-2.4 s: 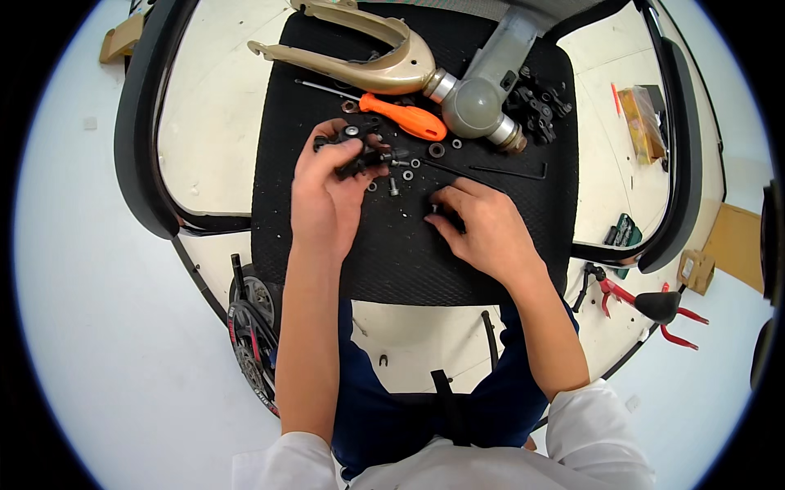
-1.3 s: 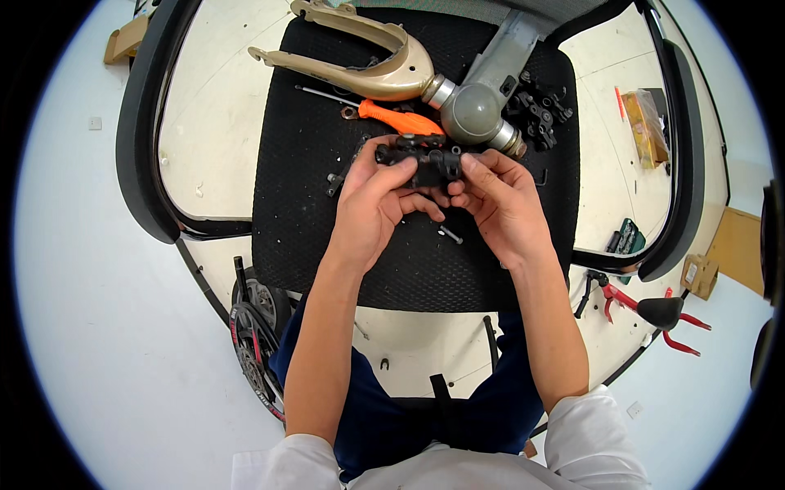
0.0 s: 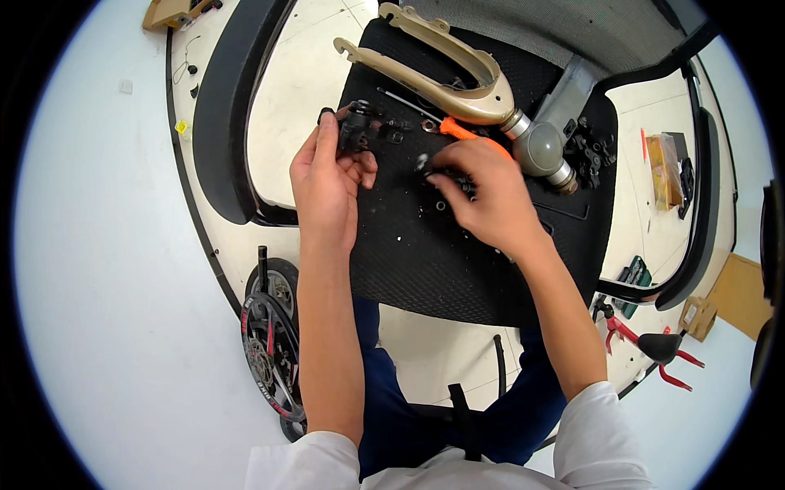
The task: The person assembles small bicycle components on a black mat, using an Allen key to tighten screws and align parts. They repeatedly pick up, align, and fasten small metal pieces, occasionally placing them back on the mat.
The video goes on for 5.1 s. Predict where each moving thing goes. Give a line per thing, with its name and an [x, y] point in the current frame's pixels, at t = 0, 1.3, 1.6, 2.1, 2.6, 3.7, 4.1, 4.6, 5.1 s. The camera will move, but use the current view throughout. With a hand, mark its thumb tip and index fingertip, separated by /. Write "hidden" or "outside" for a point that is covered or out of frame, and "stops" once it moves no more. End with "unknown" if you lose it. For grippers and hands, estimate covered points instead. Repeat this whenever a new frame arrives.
black brake caliper body: [356, 130] [488, 215] [477, 233] [469, 221] stops
black caliper mounting bracket: [428, 169] [542, 180] [507, 214] [465, 237] [470, 215] [469, 219] [481, 232] [471, 239] [482, 236]
left hand: [324, 117]/[355, 114] [473, 236]/[495, 194] [450, 234]/[467, 231] [447, 251]/[445, 231] [451, 234]/[445, 228] [442, 234]/[443, 228] [452, 249]/[444, 229] [447, 260]/[440, 234] [443, 242]/[442, 228]
right hand: [439, 180]/[444, 167] [535, 189]/[535, 172] [522, 208]/[518, 195] [490, 232]/[476, 223] [495, 207]/[487, 190] [494, 206]/[488, 195] [507, 223]/[503, 209] [505, 236]/[502, 224] [501, 251]/[494, 228]

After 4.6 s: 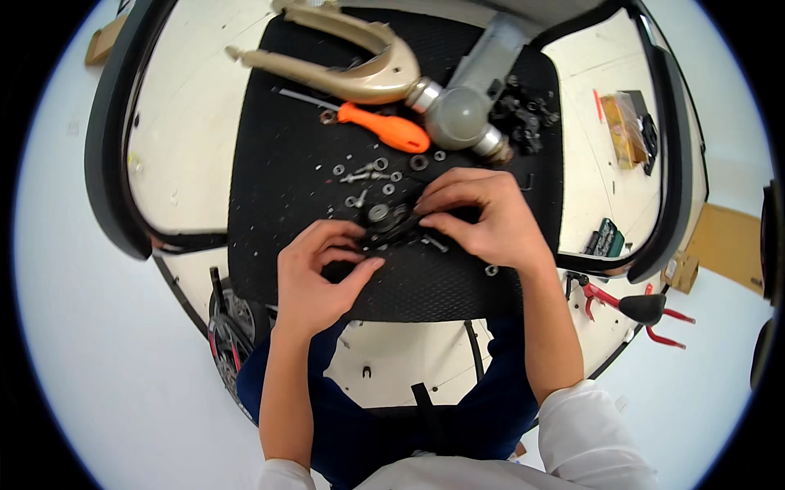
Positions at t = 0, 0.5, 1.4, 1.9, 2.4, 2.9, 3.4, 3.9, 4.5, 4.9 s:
black brake caliper body: [384, 218] [384, 218] [402, 166] [436, 152] [428, 150] [439, 152] [450, 152] [461, 169] [414, 144] [410, 177]
black caliper mounting bracket: [392, 233] [400, 228] [481, 178] [476, 171] [463, 165] [461, 176] [464, 175] [482, 181] [472, 167] [471, 168]
left hand: [373, 259]/[361, 231] [361, 241]/[357, 225] [381, 157]/[402, 160] [422, 147]/[439, 149] [422, 157]/[425, 149] [421, 170]/[419, 145] [433, 183]/[418, 133] [443, 189]/[433, 141] [414, 176]/[401, 125] [410, 195]/[382, 164]
right hand: [433, 223]/[427, 210] [426, 243]/[415, 218] [480, 175]/[474, 166] [478, 159]/[478, 161] [467, 154]/[466, 160] [463, 153]/[472, 162] [465, 154]/[470, 141] [473, 159]/[469, 137] [472, 153]/[469, 144] [472, 153]/[470, 147]

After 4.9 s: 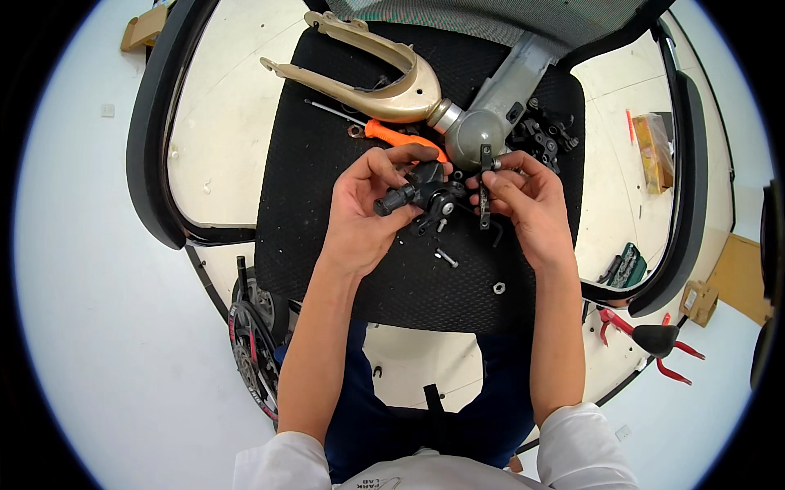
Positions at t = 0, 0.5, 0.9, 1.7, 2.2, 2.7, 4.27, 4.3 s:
black brake caliper body: [423, 196] [414, 189] [408, 176] [417, 161] [409, 154] [407, 161] [423, 198] [422, 198]
black caliper mounting bracket: [486, 189] [480, 195] [435, 227] [449, 199] [452, 200] [475, 185] stops
left hand: [423, 212]/[397, 183] [410, 199]/[383, 182] [410, 183]/[383, 172] [419, 185]/[394, 166] [413, 183]/[399, 139] [386, 168]/[404, 130] [402, 172]/[436, 163] [400, 171]/[435, 163]
right hand: [487, 175]/[487, 168] [486, 185]/[482, 171] [442, 216]/[432, 187] [463, 185]/[452, 168] [461, 185]/[462, 174] [478, 176]/[473, 155] [473, 176]/[467, 162] [477, 175]/[467, 162]

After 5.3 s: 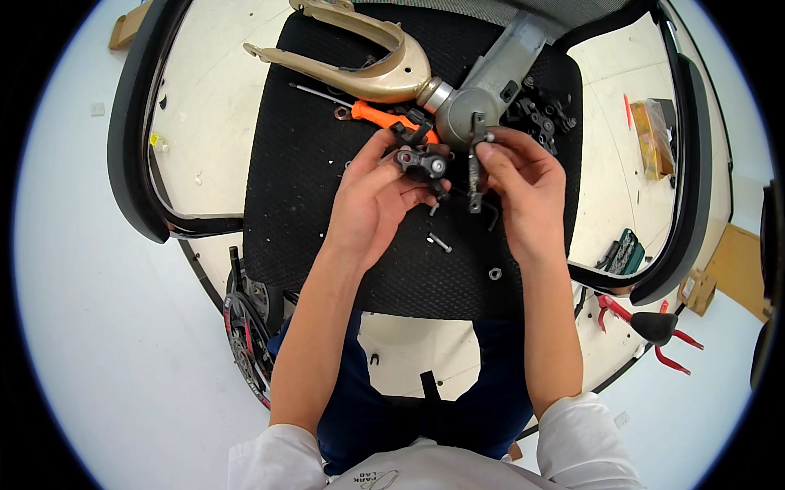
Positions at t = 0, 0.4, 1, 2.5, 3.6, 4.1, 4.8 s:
black brake caliper body: [422, 159] [424, 153] [435, 165] [399, 194] stops
black caliper mounting bracket: [476, 164] [454, 172] [453, 167] [590, 142] [470, 157] [451, 164] [448, 167]
black brake caliper with bracket: [536, 124] [536, 124] [536, 124] [553, 141] [403, 146] [410, 155] [407, 149]
left hand: [399, 153]/[421, 133] [431, 157]/[423, 149] [439, 178]/[428, 159] [549, 152]/[550, 109] [374, 148]/[384, 128] [407, 175]/[385, 134] [381, 154]/[390, 106]
right hand: [481, 149]/[480, 133] [462, 167]/[468, 142] [459, 161]/[463, 146] [605, 139]/[595, 130] [479, 141]/[474, 127] [459, 149]/[457, 131] [453, 152]/[455, 132]

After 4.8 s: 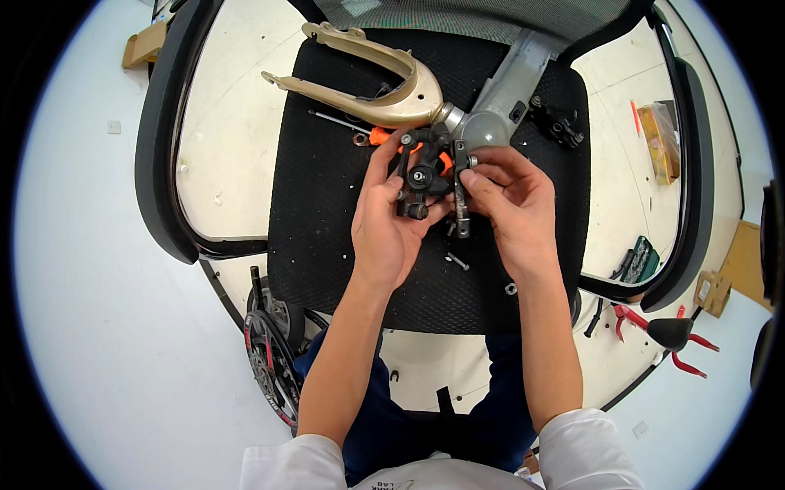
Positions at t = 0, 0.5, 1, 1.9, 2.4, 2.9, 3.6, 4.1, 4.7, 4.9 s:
black caliper mounting bracket: [461, 190] [466, 187] [578, 158] [591, 202] [602, 214] [592, 205] [547, 171] [535, 179] stops
black brake caliper with bracket: [422, 174] [421, 175] [465, 226] [535, 230] [524, 234] [524, 234] [524, 234] hidden hidden hidden
black brake caliper with bracket: [557, 124] [557, 124] [557, 124] [557, 124] [543, 123] [512, 182] [447, 217] [434, 192] [351, 178] [333, 209]
left hand: [398, 179]/[405, 132] [404, 177]/[408, 130] [470, 239]/[478, 194] [518, 253]/[529, 233] [525, 109]/[527, 96] [485, 186]/[483, 158] [430, 196]/[424, 169] [409, 179]/[394, 156] [360, 175]/[355, 157] [343, 199]/[334, 179]
right hand: [466, 175]/[467, 155] [474, 173]/[472, 155] [587, 148]/[585, 139] [598, 182]/[588, 177] [599, 195]/[587, 188] [590, 184]/[579, 176] [553, 165]/[561, 161] [450, 188]/[450, 166] [466, 161]/[462, 151] [440, 229]/[439, 182]

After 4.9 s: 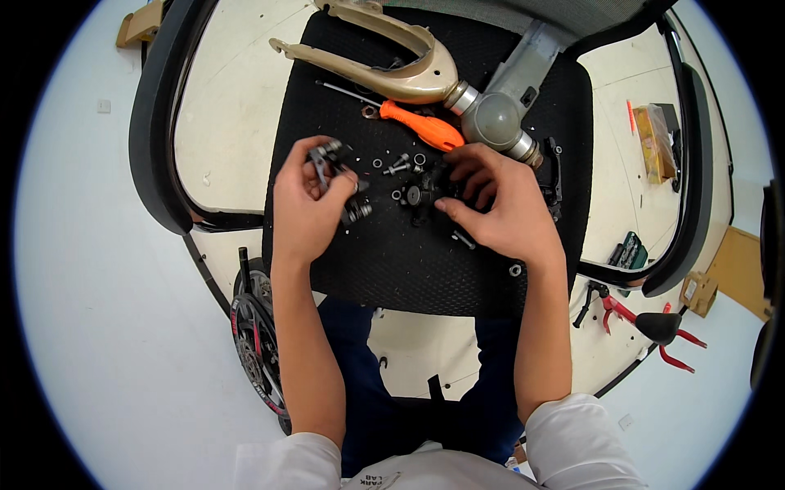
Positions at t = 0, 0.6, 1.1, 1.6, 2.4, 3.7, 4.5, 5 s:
black brake caliper body: [421, 196] [427, 176] [430, 219] [401, 224] [416, 187] [404, 183] [385, 142] [424, 160]
black brake caliper with bracket: [340, 181] [325, 175] stops
long black Allen key: hidden hidden hidden hidden [484, 168] [471, 184] [472, 175] [517, 161]
left hand: [351, 171]/[341, 151] [401, 184]/[389, 156] [436, 231]/[420, 197] [410, 234]/[400, 198] [388, 177]/[424, 158] [409, 168]/[418, 168] [393, 139]/[379, 126] [441, 174]/[413, 144]
right hand: [449, 207]/[449, 159] [442, 193]/[454, 181] [475, 211]/[479, 184] [474, 191]/[477, 179] [479, 183]/[482, 180] [473, 195]/[479, 190] [464, 200]/[462, 161] [579, 129]/[512, 156]

